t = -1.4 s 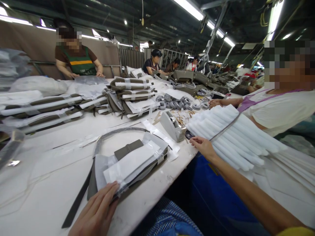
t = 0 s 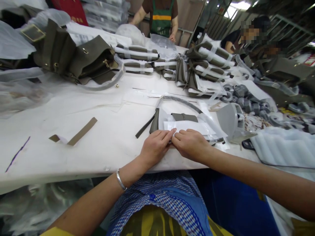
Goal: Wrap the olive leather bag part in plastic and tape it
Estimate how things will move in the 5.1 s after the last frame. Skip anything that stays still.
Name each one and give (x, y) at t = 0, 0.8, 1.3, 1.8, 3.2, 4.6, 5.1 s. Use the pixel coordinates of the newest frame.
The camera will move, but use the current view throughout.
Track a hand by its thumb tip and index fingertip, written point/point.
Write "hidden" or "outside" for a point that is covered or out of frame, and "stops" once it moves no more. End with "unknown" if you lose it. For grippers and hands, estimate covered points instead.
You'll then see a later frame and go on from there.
olive handbag wrapped in white padding: (182, 128) (175, 126) (179, 127) (186, 126) (189, 128) hidden hidden
coiled strap in plastic: hidden hidden hidden hidden hidden (249, 85) (233, 87)
piece of clear tape: (172, 135) (170, 128) (167, 126) (169, 127) hidden hidden hidden
left hand: (172, 143)/(176, 129) (171, 144)/(172, 126) (170, 144)/(168, 124) (169, 144)/(175, 132) (167, 142)/(171, 130) unknown
right hand: (176, 140)/(175, 140) (176, 135)/(177, 138) (174, 132)/(172, 133) (169, 121)/(171, 117) (172, 143)/(166, 124) (238, 93)/(237, 92) (224, 98)/(226, 97)

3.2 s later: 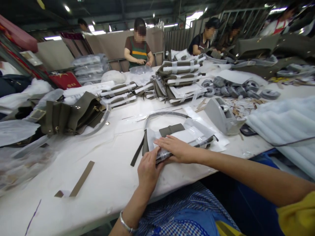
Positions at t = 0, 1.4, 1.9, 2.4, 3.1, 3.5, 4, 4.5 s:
olive handbag wrapped in white padding: (175, 140) hidden hidden (178, 112) (170, 129) (177, 123) (180, 105) (177, 109)
coiled strap in plastic: hidden (215, 79) (208, 83) (212, 79) (169, 95) (170, 90) (169, 89) (166, 89)
right hand: (165, 160)/(152, 144) (209, 89)/(208, 88) (205, 95)/(207, 93) (210, 93)/(210, 89) (159, 111)/(161, 107) (186, 108)/(179, 106) unknown

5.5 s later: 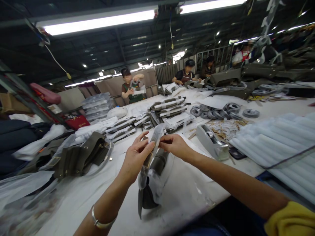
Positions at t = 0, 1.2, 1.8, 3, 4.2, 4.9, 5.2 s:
olive handbag wrapped in white padding: (154, 177) (150, 178) (154, 180) (164, 170) (163, 167) stops
coiled strap in plastic: (150, 154) (152, 151) (156, 143) (161, 138) (152, 147) (153, 146) (156, 147)
beige paper strip: (160, 141) (167, 149) (159, 147) (155, 144) (154, 147) (155, 148) (157, 148)
piece of clear tape: hidden hidden hidden hidden hidden (226, 159) (201, 155)
left hand: (154, 143)/(158, 142) (155, 144)/(152, 137) (159, 148)/(150, 136) (157, 150)/(153, 138) (156, 148)/(149, 143) (157, 149)/(150, 143) (159, 151)/(153, 144)
right hand: (156, 145)/(155, 145) (170, 147)/(161, 142) (162, 145)/(160, 144) (158, 145)/(162, 147) (215, 139)/(217, 141) (225, 155)/(226, 159) (205, 153)/(203, 154)

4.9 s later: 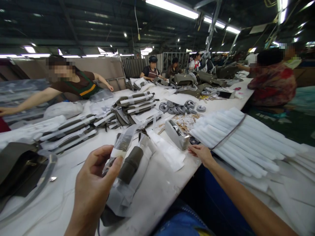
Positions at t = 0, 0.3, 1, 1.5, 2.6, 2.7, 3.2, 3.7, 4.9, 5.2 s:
olive handbag wrapped in white padding: (128, 177) (130, 174) (133, 179) (134, 181) (125, 183) (124, 183) (129, 173) (125, 179) stops
coiled strap in plastic: (116, 152) (120, 152) (120, 150) (127, 150) (123, 156) (120, 155) (119, 157) (124, 157) stops
beige paper strip: (118, 153) (122, 153) (125, 156) (129, 158) (121, 155) (117, 155) (114, 150) (117, 148) stops
piece of clear tape: (188, 148) (169, 151) (126, 157) (132, 159) (125, 156) (122, 155) hidden hidden hidden hidden
left hand: (120, 156)/(111, 148) (124, 157)/(115, 149) (125, 162)/(119, 153) (130, 164)/(122, 155) (120, 157)/(115, 147) (117, 156)/(113, 147) (102, 156)/(106, 148) (91, 155)/(103, 152) (151, 111)/(150, 115) (146, 108)/(146, 115)
right hand: (187, 145)/(188, 148) (173, 149)/(171, 149) (127, 159)/(134, 165) (132, 160)/(137, 162) (122, 160)/(133, 156) (124, 165)/(130, 163) (155, 127)/(156, 126) (153, 123)/(154, 121) (149, 138)/(146, 129) (154, 138)/(148, 133)

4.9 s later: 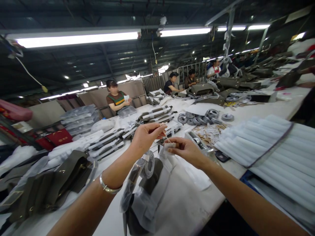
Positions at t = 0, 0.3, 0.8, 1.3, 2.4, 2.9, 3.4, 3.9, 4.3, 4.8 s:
hang tag with string: (170, 145) (167, 148) (174, 147) (190, 147) (191, 153) (188, 183) (150, 198) (141, 195) (139, 205) (124, 195)
left hand: (168, 126)/(167, 130) (164, 125)/(164, 130) (168, 129)/(169, 136) (174, 133)/(174, 140) (180, 131)/(180, 140) (172, 139)/(173, 146) (126, 171)/(129, 171) (134, 190)/(135, 194) (106, 191)/(111, 191) (122, 208)/(126, 184)
right hand: (168, 150)/(165, 142) (173, 150)/(167, 145) (178, 154)/(173, 145) (189, 154)/(186, 139) (195, 163)/(189, 155) (180, 163)/(176, 153) (152, 190)/(151, 192) (140, 190)/(137, 189) (150, 203)/(144, 200) (127, 198)/(118, 166)

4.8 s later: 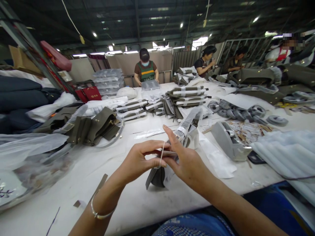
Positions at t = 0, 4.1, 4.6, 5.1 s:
olive handbag with gold clasp: (105, 125) (124, 118) (177, 156) (170, 166)
left hand: (167, 163)/(169, 145) (111, 106)/(113, 108) (168, 146)/(168, 151) (165, 150)/(164, 150)

